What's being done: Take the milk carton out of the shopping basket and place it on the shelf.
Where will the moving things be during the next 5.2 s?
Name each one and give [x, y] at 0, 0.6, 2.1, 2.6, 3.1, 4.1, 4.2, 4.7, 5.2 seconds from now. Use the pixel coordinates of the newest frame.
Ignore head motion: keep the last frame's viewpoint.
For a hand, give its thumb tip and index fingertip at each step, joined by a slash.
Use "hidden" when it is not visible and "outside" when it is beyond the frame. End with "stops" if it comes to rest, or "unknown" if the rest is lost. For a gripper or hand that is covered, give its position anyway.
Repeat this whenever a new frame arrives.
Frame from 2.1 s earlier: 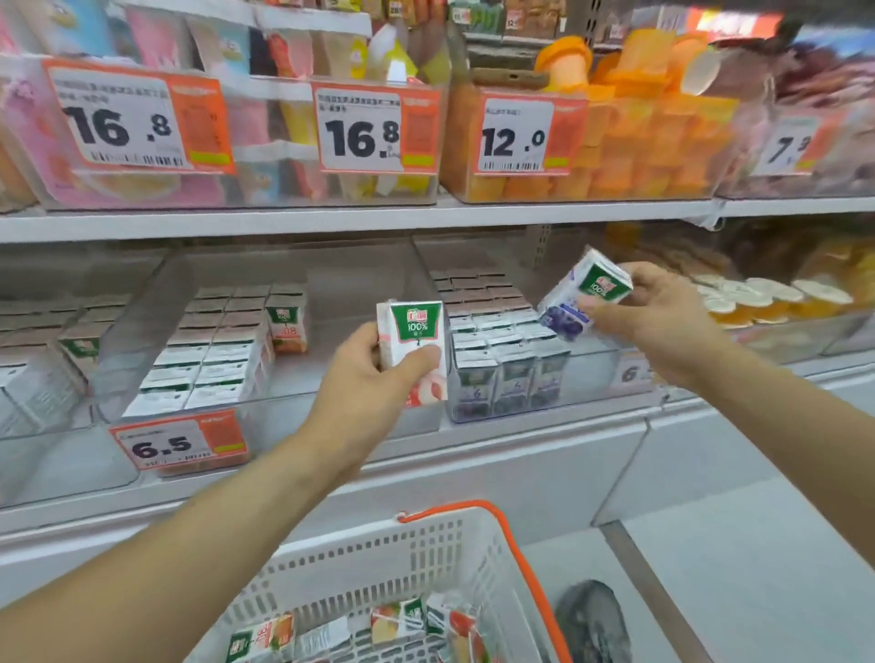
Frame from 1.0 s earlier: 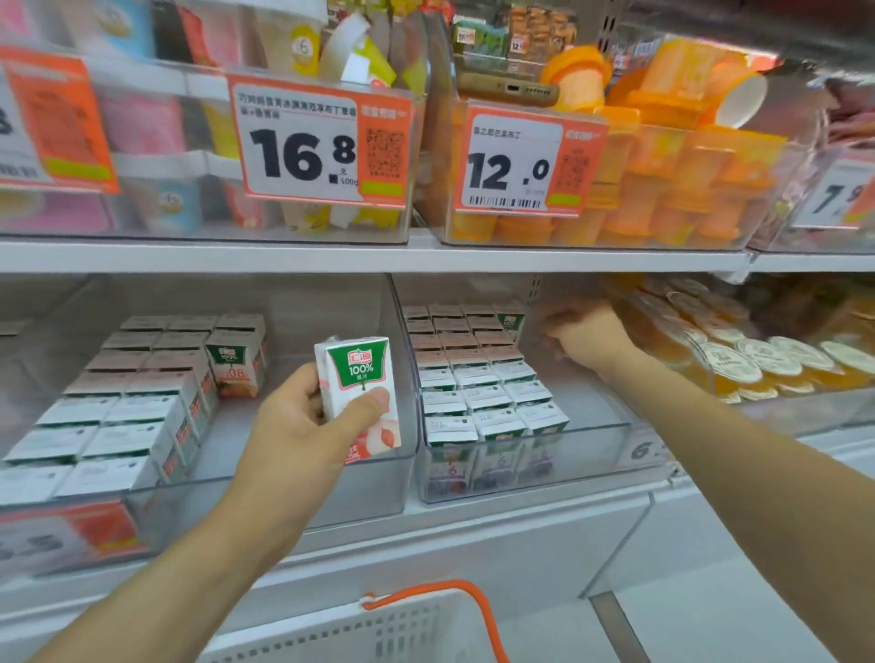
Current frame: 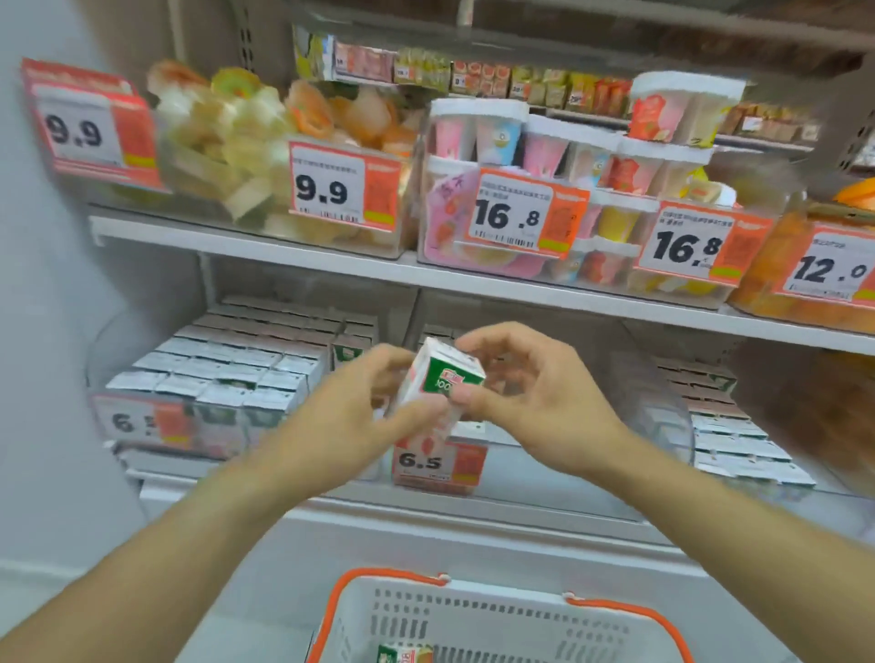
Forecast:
pink peach juice carton: [435, 394] [328, 368] hidden hidden [352, 370] stops
orange juice carton: [406, 655] hidden outside outside [437, 629] [456, 527] [455, 525] [455, 494] [506, 368]
pink peach juice carton: hidden hidden outside outside [518, 658] [544, 540] [536, 534] [538, 483] [615, 431]
left hand: [453, 402]/[440, 369] [277, 414]/[262, 401] [399, 641]/outside outside [441, 620]/[424, 619] [510, 556]/[500, 526] [505, 549]/[506, 520] [485, 489]/[466, 456] [514, 372]/[502, 342]
right hand: [448, 393]/[458, 356] [350, 360]/[357, 337] outside outside outside/[506, 599] [562, 547]/[520, 469] [556, 533]/[507, 466] [538, 489]/[523, 434] [606, 438]/[620, 392]

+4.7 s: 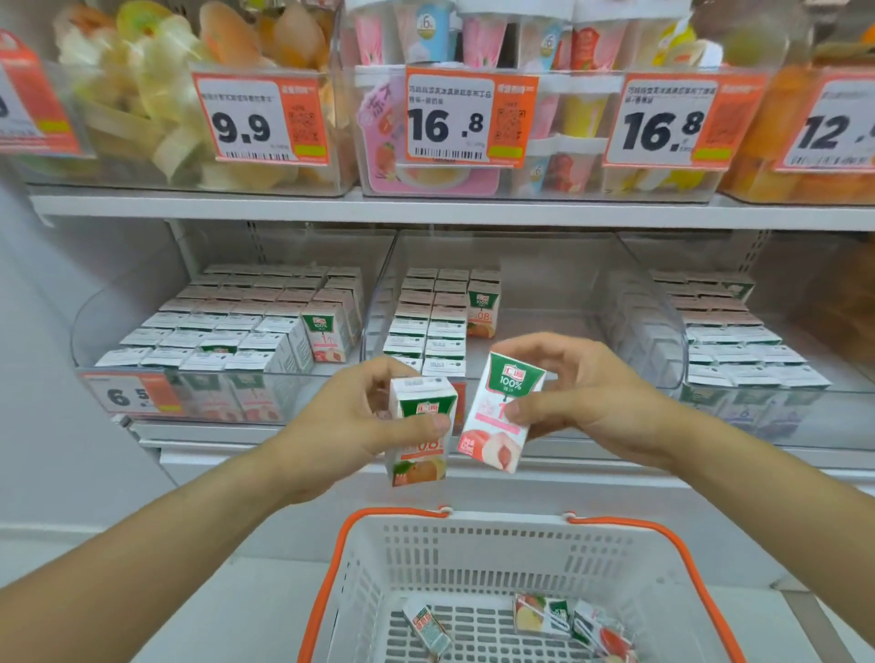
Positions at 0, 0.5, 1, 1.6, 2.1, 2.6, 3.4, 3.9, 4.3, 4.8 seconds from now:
orange juice carton: [420, 431] [490, 301] [484, 319] stops
pink peach juice carton: [502, 411] [584, 352] [569, 360] [329, 323] [317, 331] [318, 347] stops
orange juice carton: [428, 629] [428, 629] [428, 629] [428, 629] [428, 629] [428, 629] [435, 628] [430, 641] [459, 644] [518, 571]
orange juice carton: [541, 614] [541, 614] hidden hidden hidden hidden [536, 610] [509, 646] [504, 639] [568, 544]
left hand: [446, 423]/[433, 393] [497, 304]/[484, 275] [499, 293]/[499, 280] [318, 325]/[324, 295] [318, 324]/[314, 295] [317, 320]/[314, 310] [441, 657]/[434, 594] outside/[425, 613] [477, 659]/[446, 616] [527, 553]/[520, 558]
right hand: [508, 418]/[492, 364] [583, 359]/[595, 310] [568, 370]/[584, 315] [453, 379]/[450, 349] [466, 389]/[465, 386] [489, 379]/[478, 374] [565, 638]/[553, 599] outside/[527, 628] outside/[507, 628] [583, 546]/[543, 495]

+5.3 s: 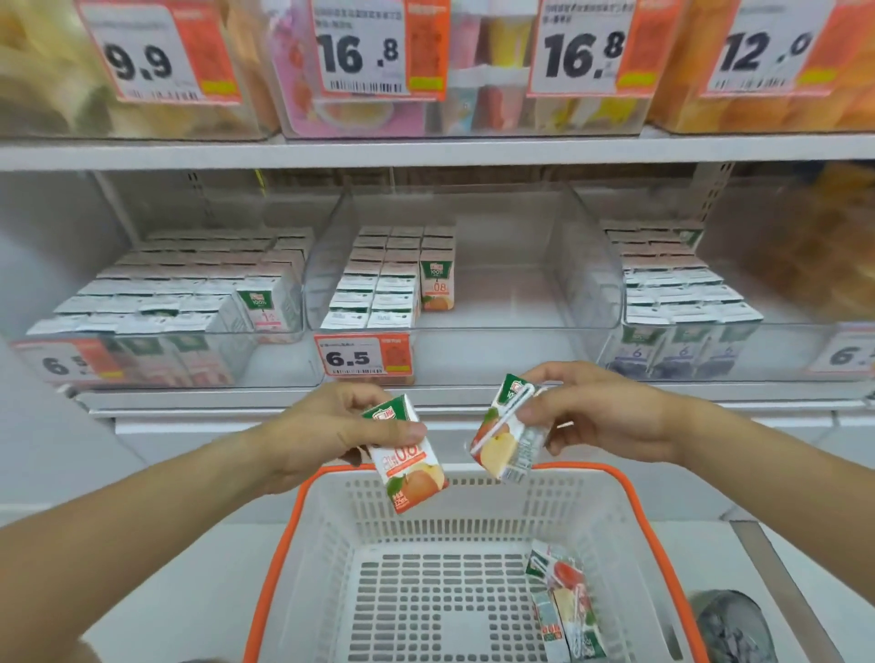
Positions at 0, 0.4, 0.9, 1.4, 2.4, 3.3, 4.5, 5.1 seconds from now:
orange juice carton: [403, 452] [409, 424] [401, 418] [395, 432] [402, 306] [428, 264] hidden hidden
orange juice carton: [509, 428] [479, 432] [443, 439] [436, 451] [445, 346] [445, 302] [435, 298] [435, 298]
orange juice carton: [551, 626] [551, 626] [551, 626] [551, 626] [551, 626] [551, 626] [551, 626] [487, 624]
orange juice carton: [580, 622] [580, 622] [580, 622] [580, 622] [580, 622] hidden [571, 616] [517, 651]
left hand: [426, 444]/[408, 434] [432, 403]/[416, 410] [418, 397]/[432, 405] [428, 465]/[426, 415] [428, 365]/[413, 279] [388, 339]/[382, 332] [519, 594]/[515, 587] [501, 635]/[478, 602]
right hand: [518, 425]/[513, 404] [452, 401]/[472, 417] [437, 386]/[435, 417] [439, 418]/[439, 404] [441, 372]/[445, 280] [439, 312]/[431, 256] [576, 623]/[564, 575] outside/[519, 612]

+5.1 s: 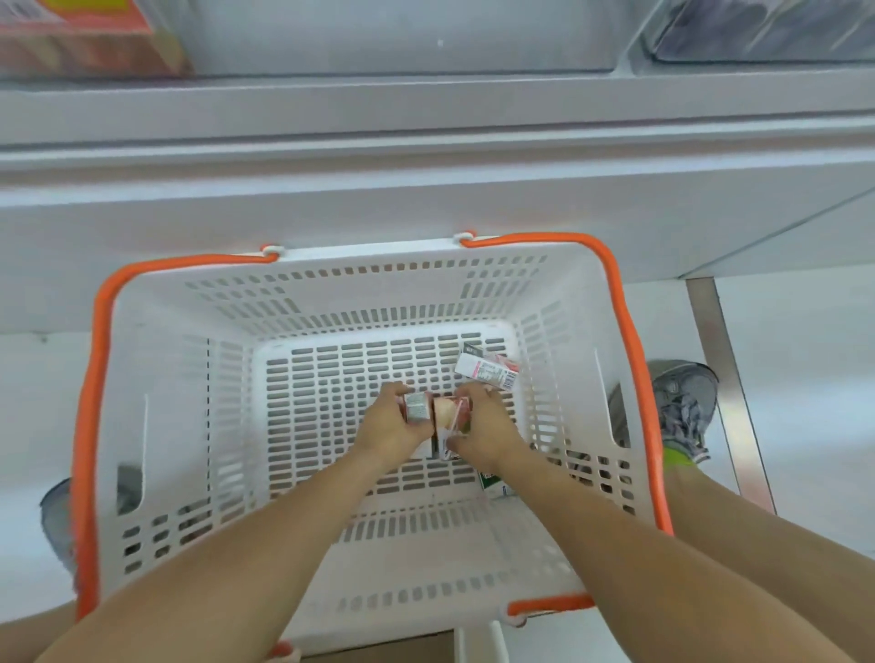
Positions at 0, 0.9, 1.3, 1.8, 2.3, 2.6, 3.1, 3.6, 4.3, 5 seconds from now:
orange juice carton: [417, 417] [264, 381] hidden hidden hidden hidden hidden hidden hidden hidden
orange juice carton: [450, 422] [411, 353] [323, 221] hidden hidden hidden hidden hidden hidden hidden
left hand: [433, 422]/[409, 390] [305, 349]/[312, 349] [79, 267]/[118, 59] unknown
right hand: [452, 442]/[453, 395] [405, 353]/[424, 338] [283, 120]/[273, 190] unknown

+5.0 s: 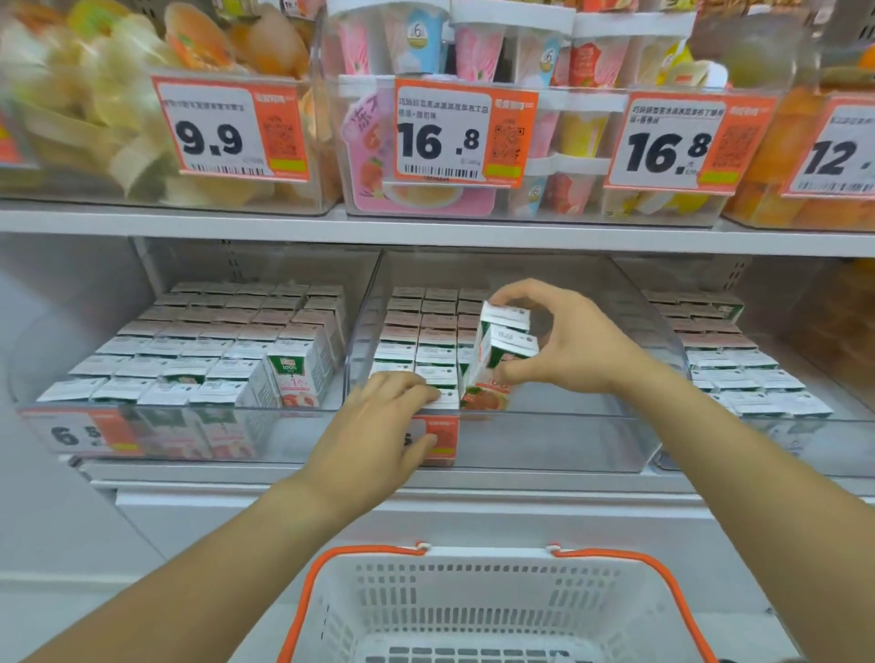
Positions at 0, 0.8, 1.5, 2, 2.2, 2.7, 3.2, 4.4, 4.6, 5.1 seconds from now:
orange juice carton: [500, 325] [477, 377] stops
orange juice carton: [498, 368] [484, 424] stops
pink peach juice carton: hidden hidden outside outside outside outside outside [442, 445] [427, 437] [389, 430]
pink peach juice carton: outside outside outside outside outside outside outside [497, 460] [481, 470] [417, 495]
left hand: [434, 435]/[436, 393] [435, 440]/[437, 389] [531, 525]/[530, 526] outside outside outside outside [500, 480]/[494, 472] [469, 485]/[460, 471] [433, 491]/[419, 439]
right hand: [500, 376]/[490, 307] [485, 394]/[472, 383] [599, 553]/[585, 552] outside outside outside outside [471, 530]/[480, 444] [489, 523]/[471, 441] [449, 529]/[434, 445]

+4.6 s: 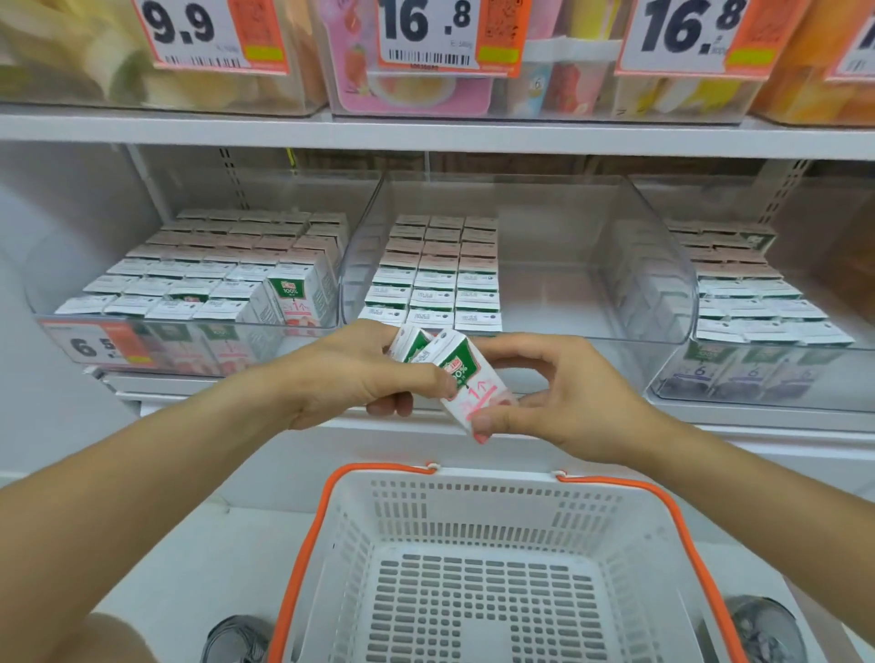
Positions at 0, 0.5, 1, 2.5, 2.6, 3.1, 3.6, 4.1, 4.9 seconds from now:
pink peach juice carton: [412, 346] [367, 331] [232, 210] [279, 297] [279, 297] hidden hidden hidden hidden
pink peach juice carton: [468, 383] [398, 398] [245, 259] [284, 335] [284, 335] hidden hidden hidden hidden
purple grape juice carton: outside outside outside outside outside outside [545, 653] [645, 511] [794, 270]
left hand: [454, 395]/[446, 382] [409, 390]/[403, 348] [247, 280]/[239, 205] [355, 354]/[360, 352] [432, 460]/[438, 461] outside [550, 642]/[538, 657] [650, 521]/[649, 466] [731, 355]/[709, 295]
right hand: [472, 431]/[460, 356] [427, 430]/[419, 354] [474, 347]/[458, 336] [494, 409]/[481, 403] [513, 473]/[503, 471] outside outside/[559, 655] [635, 527]/[635, 456] [796, 277]/[798, 250]

